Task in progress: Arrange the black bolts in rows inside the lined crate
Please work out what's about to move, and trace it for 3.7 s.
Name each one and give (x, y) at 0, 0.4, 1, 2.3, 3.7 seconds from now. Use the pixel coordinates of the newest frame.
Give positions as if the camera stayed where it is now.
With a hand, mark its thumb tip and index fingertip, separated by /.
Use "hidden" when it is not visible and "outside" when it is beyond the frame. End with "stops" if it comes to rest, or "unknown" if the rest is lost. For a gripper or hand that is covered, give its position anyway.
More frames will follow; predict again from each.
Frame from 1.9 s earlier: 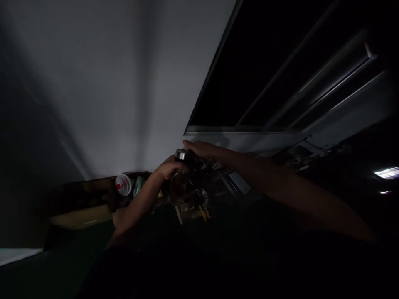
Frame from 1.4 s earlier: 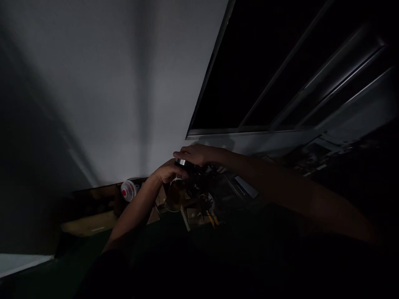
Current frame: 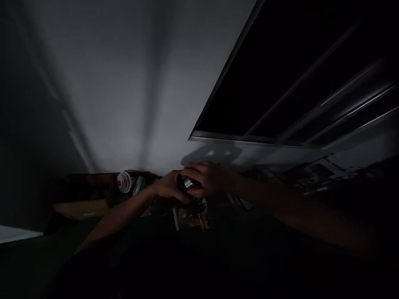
dark drinking bottle: (180, 191) (172, 202) (177, 187) (182, 188) (182, 184)
black and silver bottle lid: (190, 183) (189, 187) (219, 156) (195, 184) hidden
left hand: (189, 203)/(196, 186) (182, 200)/(190, 183) (182, 196)/(190, 173) (191, 197)/(176, 165) (188, 192)/(177, 164)
right hand: (187, 194)/(178, 179) (193, 196)/(173, 184) (218, 170)/(205, 152) (190, 193)/(184, 175) (190, 178)/(189, 179)

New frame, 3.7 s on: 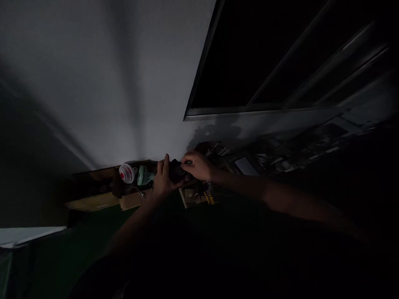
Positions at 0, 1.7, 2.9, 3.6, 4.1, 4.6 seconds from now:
dark drinking bottle: (175, 173) (173, 173) (173, 176) (174, 173) (167, 169) (167, 189)
black and silver bottle lid: hidden (180, 165) (182, 167) (177, 163) (174, 160) (170, 179)
left hand: (183, 179)/(166, 153) (188, 181)/(174, 143) (187, 188)/(178, 142) (187, 185)/(175, 143) (178, 180)/(166, 140) (171, 191)/(162, 167)
right hand: (182, 165)/(182, 166) (189, 176)/(172, 159) (186, 182)/(177, 165) unknown

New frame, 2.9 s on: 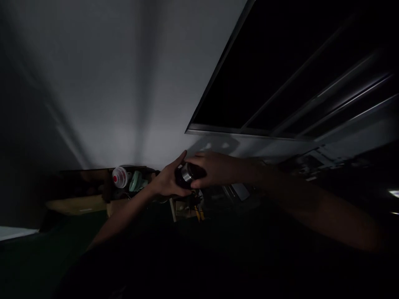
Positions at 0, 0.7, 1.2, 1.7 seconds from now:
dark drinking bottle: (180, 180) (180, 178) (173, 174) (165, 195)
black and silver bottle lid: (190, 173) (185, 169) (181, 166) (170, 186)
left hand: (192, 193)/(188, 150) (191, 191)/(184, 150) (182, 185)/(175, 147) (168, 198)/(163, 172)

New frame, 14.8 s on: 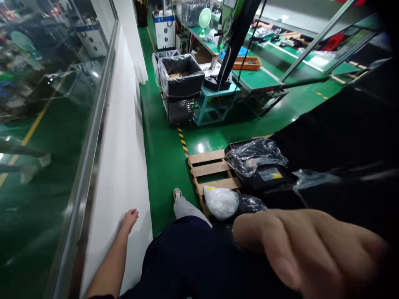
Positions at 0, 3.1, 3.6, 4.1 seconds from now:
left hand: (137, 212)/(138, 211) (150, 47)/(150, 48) unknown

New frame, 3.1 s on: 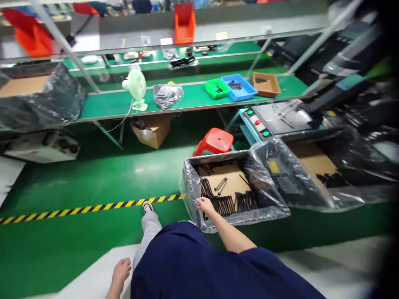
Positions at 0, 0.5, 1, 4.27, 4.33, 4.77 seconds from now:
clear plastic bag of black parts: (168, 96) (168, 96) (168, 96) (170, 98) (171, 97) (173, 102)
right hand: (196, 199)/(198, 202) (172, 184)/(171, 187) (181, 146)/(181, 149) unknown

